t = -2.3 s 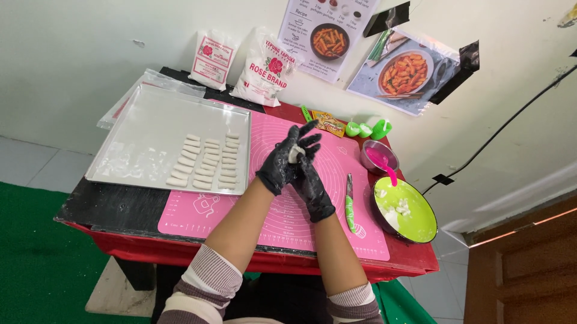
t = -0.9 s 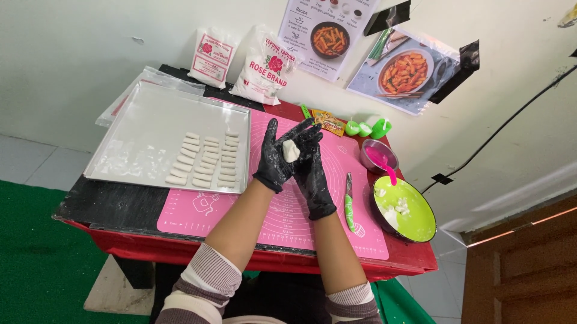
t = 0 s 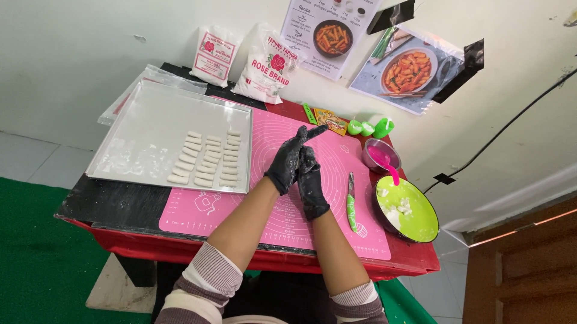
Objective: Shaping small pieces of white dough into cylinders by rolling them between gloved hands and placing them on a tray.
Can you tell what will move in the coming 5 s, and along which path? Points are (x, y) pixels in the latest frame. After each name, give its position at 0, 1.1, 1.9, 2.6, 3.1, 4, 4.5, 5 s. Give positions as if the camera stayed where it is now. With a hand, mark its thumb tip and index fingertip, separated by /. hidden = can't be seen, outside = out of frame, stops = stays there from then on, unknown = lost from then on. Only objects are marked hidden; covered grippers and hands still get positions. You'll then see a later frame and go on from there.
white dough piece: hidden (298, 145) (301, 157) (298, 155) (295, 151) (302, 153) (303, 152) (297, 149)
left hand: (302, 127)/(318, 128) (287, 122)/(324, 134) (306, 126)/(333, 130) (306, 136)/(319, 119) (297, 133)/(309, 115) (309, 138)/(326, 121) (309, 140)/(324, 120) (303, 136)/(321, 123)
right hand: (298, 155)/(298, 145) (295, 152)/(296, 141) (310, 147)/(312, 135) (310, 150)/(319, 141) (305, 150)/(293, 148) (291, 154)/(295, 143) (304, 146)/(303, 143) (302, 146)/(304, 139)

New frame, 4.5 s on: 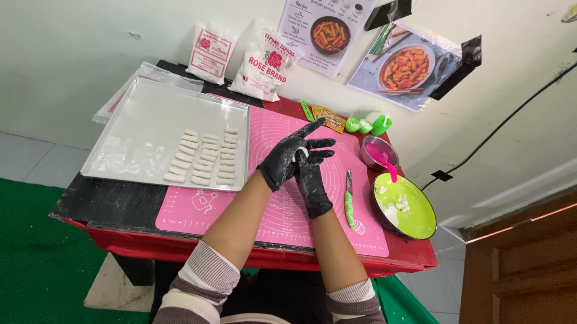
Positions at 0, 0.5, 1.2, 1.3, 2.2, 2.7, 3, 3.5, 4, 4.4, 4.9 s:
left hand: (307, 141)/(322, 121) (301, 137)/(319, 123) (294, 123)/(318, 123) (294, 124)/(316, 123) (288, 124)/(318, 125) (297, 127)/(317, 123) (299, 129)/(317, 124) (299, 132)/(310, 119) (303, 138)/(312, 116) (307, 142)/(318, 121) (311, 143)/(320, 120)
right hand: (302, 147)/(302, 143) (300, 146)/(303, 139) (293, 151)/(298, 144) (293, 151)/(297, 145) (304, 154)/(298, 149) (297, 149)/(298, 147) (300, 153)/(300, 145) (289, 154)/(291, 145) (294, 152)/(295, 146) (297, 151)/(297, 145) (304, 148)/(303, 143)

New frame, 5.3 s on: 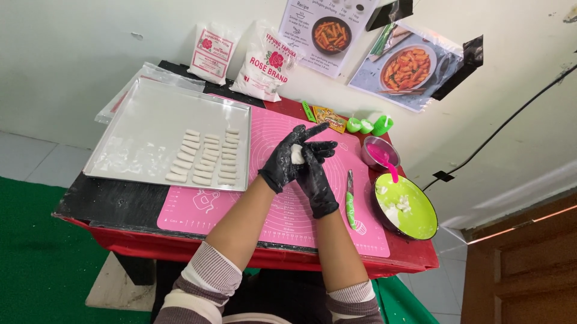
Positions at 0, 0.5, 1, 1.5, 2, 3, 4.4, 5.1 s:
white dough piece: (297, 154) (294, 152) (290, 146) (300, 147) (316, 158) (314, 153) (295, 143) (289, 149)
left hand: (303, 128)/(327, 126) (291, 124)/(321, 129) (278, 117)/(294, 114) (284, 119)/(296, 117) (279, 123)/(286, 114) (321, 163)/(310, 156) (289, 128)/(307, 131) (289, 126)/(304, 132)
right hand: (312, 148)/(306, 142) (293, 150)/(297, 144) (308, 144)/(305, 135) (305, 145)/(301, 141) (332, 142)/(313, 141) (346, 149)/(324, 140) (352, 150)/(339, 132) (346, 147)/(327, 130)

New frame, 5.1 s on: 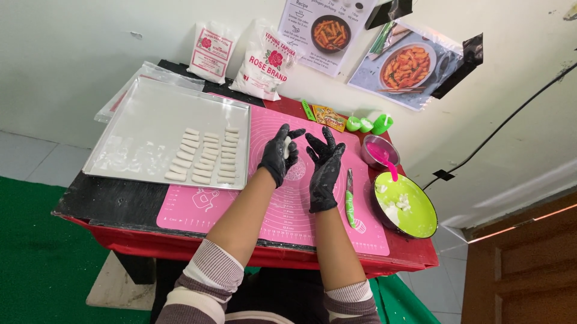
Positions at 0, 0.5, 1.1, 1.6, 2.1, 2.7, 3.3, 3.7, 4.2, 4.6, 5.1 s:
white dough piece: (287, 148) (294, 141) (314, 160) (303, 167) (293, 175) hidden hidden hidden hidden hidden hidden
left hand: (287, 124)/(302, 130) (279, 121)/(300, 121) (315, 144)/(315, 131) (240, 117)/(267, 107) (233, 121)/(258, 110) (237, 123)/(257, 111) (241, 122)/(262, 112) (242, 125)/(261, 115) (240, 126)/(258, 114) stops
right hand: (344, 145)/(325, 128) (323, 140)/(319, 130) (329, 143)/(315, 143) (338, 142)/(322, 158) (302, 130)/(297, 143) (281, 178)/(281, 155) (264, 142)/(263, 120) (278, 188)/(278, 162) (280, 180)/(277, 155) (280, 135)/(276, 117) (279, 173)/(276, 153)

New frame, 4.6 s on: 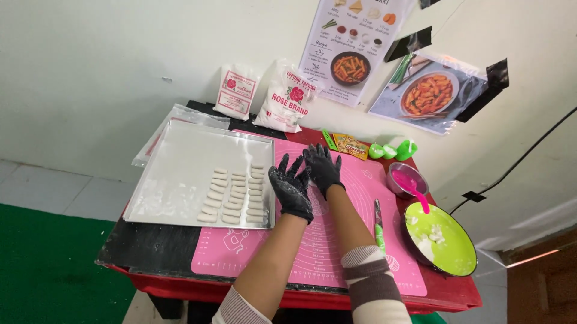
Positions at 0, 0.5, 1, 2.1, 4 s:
right hand: (307, 168)/(302, 150) (310, 210)/(306, 189) (309, 233)/(309, 202) (311, 237)/(309, 206) (332, 230)/(329, 217)

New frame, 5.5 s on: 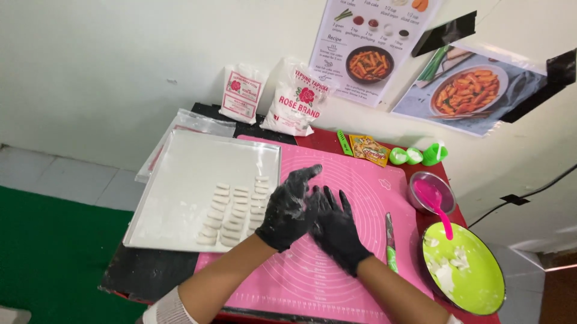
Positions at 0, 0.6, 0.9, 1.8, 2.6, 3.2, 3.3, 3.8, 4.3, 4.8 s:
left hand: (317, 191)/(320, 168) (310, 187)/(300, 167) (312, 188)/(302, 168) (312, 192)/(307, 170) (312, 195)/(313, 171) (311, 193)/(309, 167) (310, 193)/(306, 166) (309, 193)/(302, 168) (306, 193)/(300, 166) (302, 190)/(293, 162)
right hand: (309, 222)/(308, 196) (305, 181)/(304, 154) (307, 182)/(309, 162) (307, 178)/(311, 162) (308, 179)/(312, 163) (309, 178)/(313, 163) (309, 178)/(313, 164) (309, 178)/(313, 163) (320, 178)/(317, 160) (307, 173)/(317, 159)

